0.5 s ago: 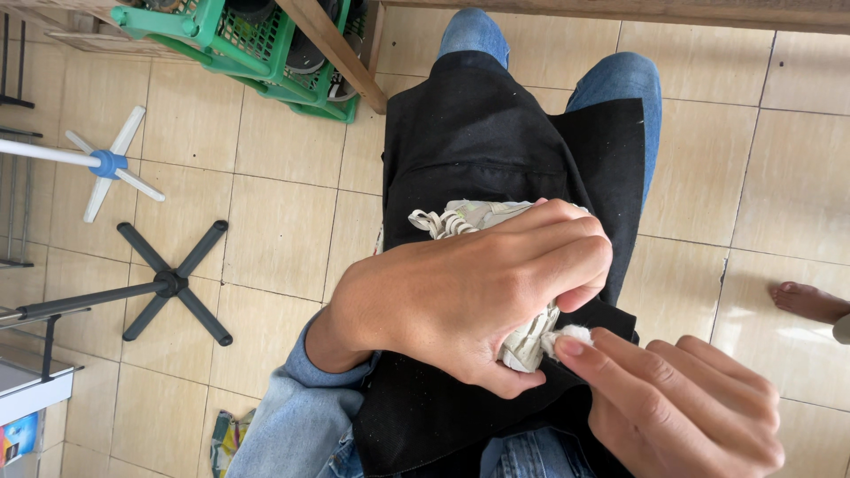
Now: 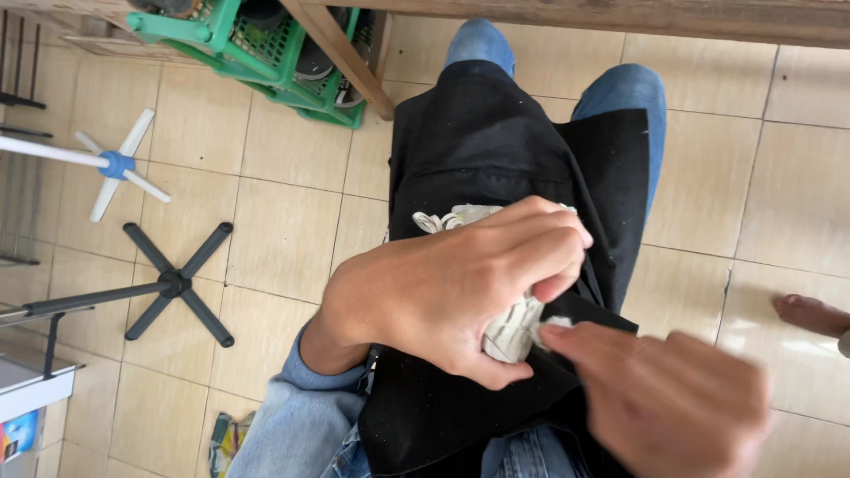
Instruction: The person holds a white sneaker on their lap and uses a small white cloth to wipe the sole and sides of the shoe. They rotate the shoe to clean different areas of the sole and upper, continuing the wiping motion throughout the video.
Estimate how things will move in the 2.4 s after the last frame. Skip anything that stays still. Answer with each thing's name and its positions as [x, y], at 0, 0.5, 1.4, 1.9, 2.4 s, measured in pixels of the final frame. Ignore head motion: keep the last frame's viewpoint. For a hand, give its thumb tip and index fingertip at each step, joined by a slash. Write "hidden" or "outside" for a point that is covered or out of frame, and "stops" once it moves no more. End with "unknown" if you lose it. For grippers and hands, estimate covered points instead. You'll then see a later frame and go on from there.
white sneaker: [505, 285] [508, 292] [506, 294] [502, 292] [539, 282]
small white cloth: [551, 328] [551, 342] [543, 337] [567, 334] [555, 331]
left hand: [529, 387]/[533, 309] [535, 396]/[545, 321] [529, 385]/[539, 321] [522, 393]/[552, 315] [540, 380]/[652, 274]
right hand: [602, 325]/[555, 337] [608, 334]/[563, 354] [603, 331]/[551, 349] [608, 321]/[579, 339] [595, 337]/[563, 336]

